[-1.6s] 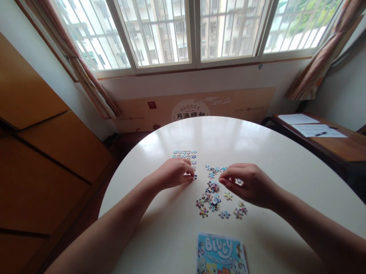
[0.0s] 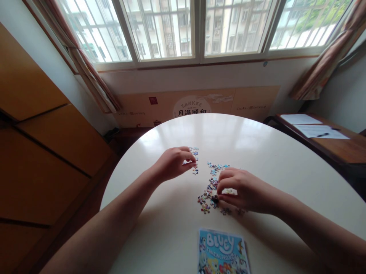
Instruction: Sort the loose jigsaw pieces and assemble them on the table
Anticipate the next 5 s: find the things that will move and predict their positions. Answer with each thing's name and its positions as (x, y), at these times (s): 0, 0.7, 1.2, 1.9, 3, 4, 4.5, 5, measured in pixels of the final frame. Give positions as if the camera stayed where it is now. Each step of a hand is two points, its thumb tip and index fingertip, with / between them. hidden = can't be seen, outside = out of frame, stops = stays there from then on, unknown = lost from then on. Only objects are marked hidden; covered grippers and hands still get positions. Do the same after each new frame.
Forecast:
multicolored jigsaw piece: (217, 195) (216, 177) (185, 168) (187, 177) (190, 171) stops
left hand: (195, 165)/(195, 166) (215, 180)/(214, 181) (183, 168)/(185, 169) (183, 177)/(187, 178) (189, 173)/(196, 172) (186, 173)/(189, 174) (185, 172)/(190, 174) (188, 169)/(191, 172)
right hand: (220, 198)/(220, 198) (219, 183)/(219, 185) (224, 177)/(223, 180) (226, 178)/(225, 180) (225, 179)/(223, 181) (225, 179)/(223, 182) (225, 179)/(222, 182) (219, 200)/(213, 197)

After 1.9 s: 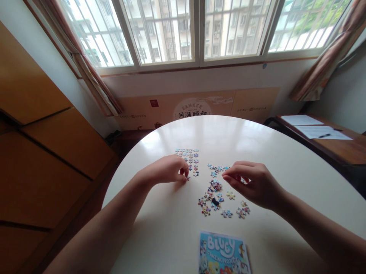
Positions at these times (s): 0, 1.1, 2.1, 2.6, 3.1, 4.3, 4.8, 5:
dark navy jigsaw piece: (215, 202) (215, 202) (215, 202) (215, 202) (214, 202) (216, 180) (179, 166) (180, 176)
left hand: (184, 179)/(188, 180) (190, 175)/(196, 174) (186, 175)/(190, 176) (186, 174)/(191, 176) (189, 171)/(191, 174) (216, 186)/(216, 185) (178, 169)/(178, 170) (175, 176)/(176, 178)
right hand: (227, 179)/(225, 182) (225, 181)/(223, 183) (225, 181)/(223, 183) (225, 181)/(223, 184) (220, 202)/(214, 199) (220, 184)/(221, 185) (229, 175)/(227, 176) (229, 174)/(227, 175)

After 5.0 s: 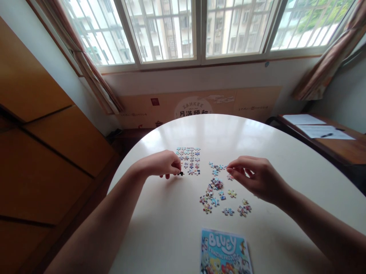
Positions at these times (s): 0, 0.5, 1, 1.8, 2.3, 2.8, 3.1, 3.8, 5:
light blue patterned jigsaw piece: (222, 196) (222, 196) (222, 196) (222, 196) (222, 196) (222, 196) (222, 196) (223, 195) (223, 170)
left hand: (176, 174)/(177, 176) (176, 172)/(176, 174) (177, 173)/(180, 173) (178, 173)/(181, 173) (175, 166)/(176, 169) (179, 173)/(179, 172) (179, 173)/(181, 173) (186, 165)/(183, 166) (222, 175)/(223, 178)
right hand: (230, 172)/(229, 173) (229, 176)/(228, 178) (227, 177)/(227, 180) (226, 178)/(226, 181) (227, 178)/(225, 181) (227, 178)/(226, 181) (227, 177)/(227, 180) (226, 196)/(220, 194) (230, 175)/(224, 174)

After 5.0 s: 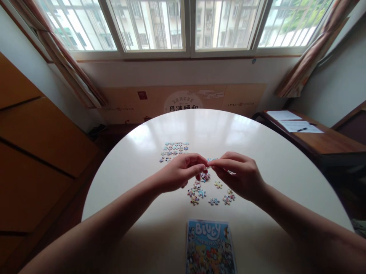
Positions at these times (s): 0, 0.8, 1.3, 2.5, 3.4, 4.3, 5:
light blue patterned jigsaw piece: (208, 164) (175, 146) (154, 153) (160, 171) (164, 169) hidden hidden
left hand: (208, 169)/(209, 172) (174, 148)/(173, 148) (155, 153)/(155, 152) (162, 171)/(151, 173) (167, 169)/(152, 173) (181, 150)/(180, 152) (189, 167)/(201, 166)
right hand: (215, 169)/(209, 168) (241, 138)/(238, 138) (243, 135)/(240, 134) (235, 142)/(234, 142) (233, 143)/(233, 143) (231, 157)/(217, 161) (224, 160)/(212, 159)

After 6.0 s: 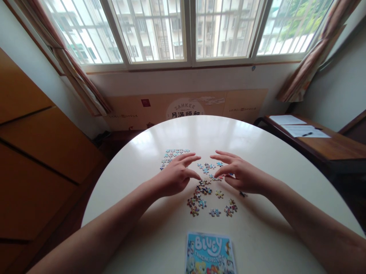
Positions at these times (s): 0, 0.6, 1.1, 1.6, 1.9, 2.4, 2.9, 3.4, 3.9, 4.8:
pinkish patterned jigsaw piece: hidden hidden (203, 180) (203, 180) (209, 172) (204, 177) (176, 159) (152, 175) (157, 177) (161, 177)
left hand: (189, 175)/(202, 182) (188, 174)/(202, 183) (187, 172)/(201, 181) (186, 174)/(201, 183) (189, 173)/(201, 177) (202, 177)/(204, 179) (174, 161)/(175, 161) (153, 177)/(150, 175) (155, 180)/(148, 180) (160, 178)/(149, 180)
right hand: (224, 176)/(215, 181) (212, 178)/(209, 181) (209, 183)/(205, 181) (208, 182)/(205, 180) (212, 174)/(211, 176) (207, 182)/(207, 184) (215, 172)/(211, 174) (217, 171)/(214, 173) (216, 172)/(213, 174) (215, 173)/(213, 175)

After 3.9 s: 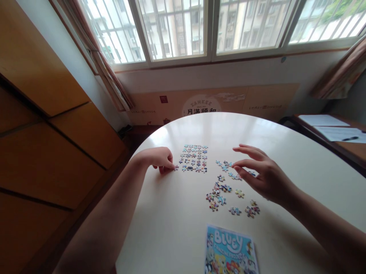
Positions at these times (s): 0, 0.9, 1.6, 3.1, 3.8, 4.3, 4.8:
blue-green patterned jigsaw piece: (221, 178) (221, 178) (221, 178) (221, 178) (209, 184) (191, 188) (168, 165)
left hand: (174, 170)/(168, 170) (180, 169)/(169, 170) (181, 169)/(170, 169) (200, 174)/(207, 178) (202, 186)/(208, 187) (184, 189)/(188, 188) (163, 167)/(164, 166)
right hand: (238, 169)/(234, 170) (237, 169)/(234, 171) (241, 166)/(236, 167) (223, 181)/(214, 176) (250, 159)/(237, 161) (253, 157)/(241, 159) (252, 156)/(241, 159)

